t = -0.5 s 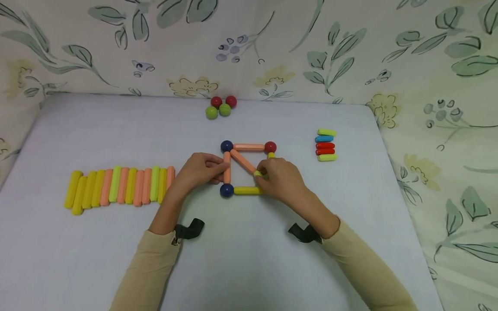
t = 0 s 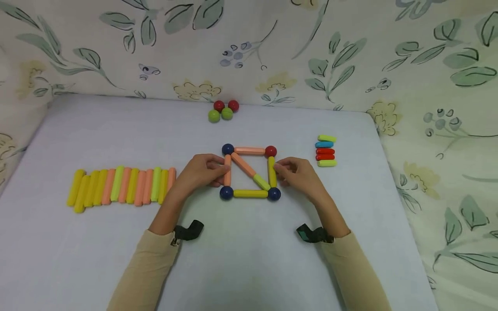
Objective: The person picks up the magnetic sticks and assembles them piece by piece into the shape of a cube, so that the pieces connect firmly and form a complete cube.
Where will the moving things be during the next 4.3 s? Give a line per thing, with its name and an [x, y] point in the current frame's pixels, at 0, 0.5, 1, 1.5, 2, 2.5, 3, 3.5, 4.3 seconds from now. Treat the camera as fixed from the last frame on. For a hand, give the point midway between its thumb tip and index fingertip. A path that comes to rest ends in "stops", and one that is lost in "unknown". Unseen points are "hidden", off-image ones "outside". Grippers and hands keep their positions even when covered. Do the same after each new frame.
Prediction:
long pink magnetic stick: [172, 179] [172, 179] [172, 179] [185, 183] [208, 152] [266, 133] [274, 125] [247, 123] [227, 129]
left hand: [226, 166] [227, 166] [193, 161] [179, 181] [206, 148] [246, 132] [272, 123] [250, 123] [229, 127]

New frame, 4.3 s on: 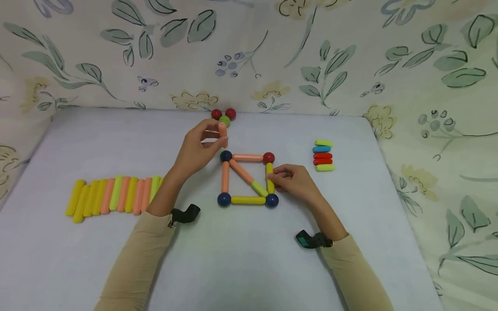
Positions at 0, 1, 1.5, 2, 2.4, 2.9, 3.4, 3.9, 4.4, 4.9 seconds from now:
long pink magnetic stick: [223, 136] [226, 146] stops
long yellow magnetic stick: [161, 203] [161, 203] [161, 203] [161, 203] [161, 189] [183, 190] [224, 184] [224, 190] stops
left hand: [225, 133] [228, 146] [227, 145] [201, 150] [169, 188] [183, 192] [225, 187] [226, 196] [224, 195] [219, 195]

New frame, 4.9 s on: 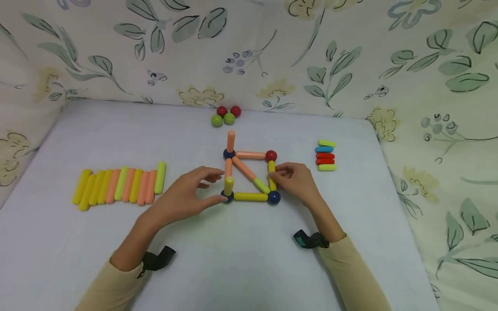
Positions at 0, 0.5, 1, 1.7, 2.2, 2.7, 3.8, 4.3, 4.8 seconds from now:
long lime magnetic stick: [160, 177] [160, 177] [160, 177] [178, 167] [202, 153] [256, 148] [276, 144] stops
left hand: [222, 189] [228, 195] [163, 166] [177, 170] [202, 149] [258, 144] [278, 142] [264, 122] [166, 159]

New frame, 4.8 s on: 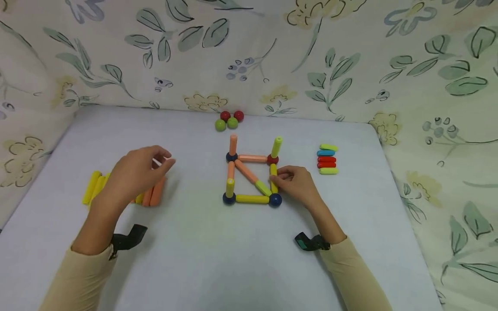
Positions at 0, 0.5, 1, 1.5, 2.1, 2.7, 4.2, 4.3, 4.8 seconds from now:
long pink magnetic stick: [157, 193] [164, 184] [175, 180] [203, 156] [273, 176] [282, 187] [281, 191] stops
left hand: [171, 161] [166, 182] [175, 176] [204, 148] [277, 177] [286, 190] [188, 168] [192, 165] [216, 132]

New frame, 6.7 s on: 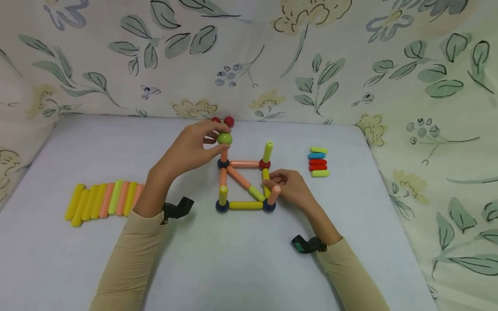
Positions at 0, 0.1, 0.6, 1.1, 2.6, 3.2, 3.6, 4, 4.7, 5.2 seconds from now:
red magnetic ball: [216, 120] [216, 120] [216, 120] [216, 124] [193, 132] [218, 173] [224, 184] [222, 192] stops
left hand: [227, 142] [227, 143] [224, 137] [218, 123] [196, 131] [220, 176] [225, 187] [222, 197] [222, 196] [210, 185]

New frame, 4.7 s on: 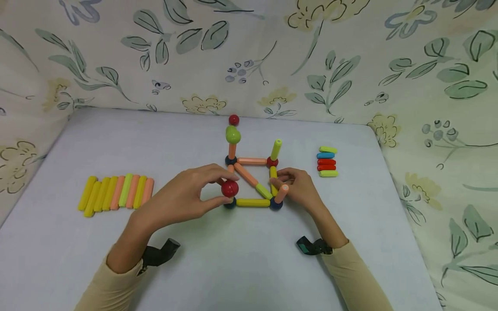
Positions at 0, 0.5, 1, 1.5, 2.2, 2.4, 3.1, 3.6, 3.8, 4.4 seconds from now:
green magnetic ball: [230, 130] [230, 130] [230, 130] [230, 130] [227, 133] [223, 128] [265, 121] [284, 133] stops
left hand: [230, 194] [219, 183] [209, 162] [221, 137] [228, 137] [223, 130] [263, 125] [285, 140] stops

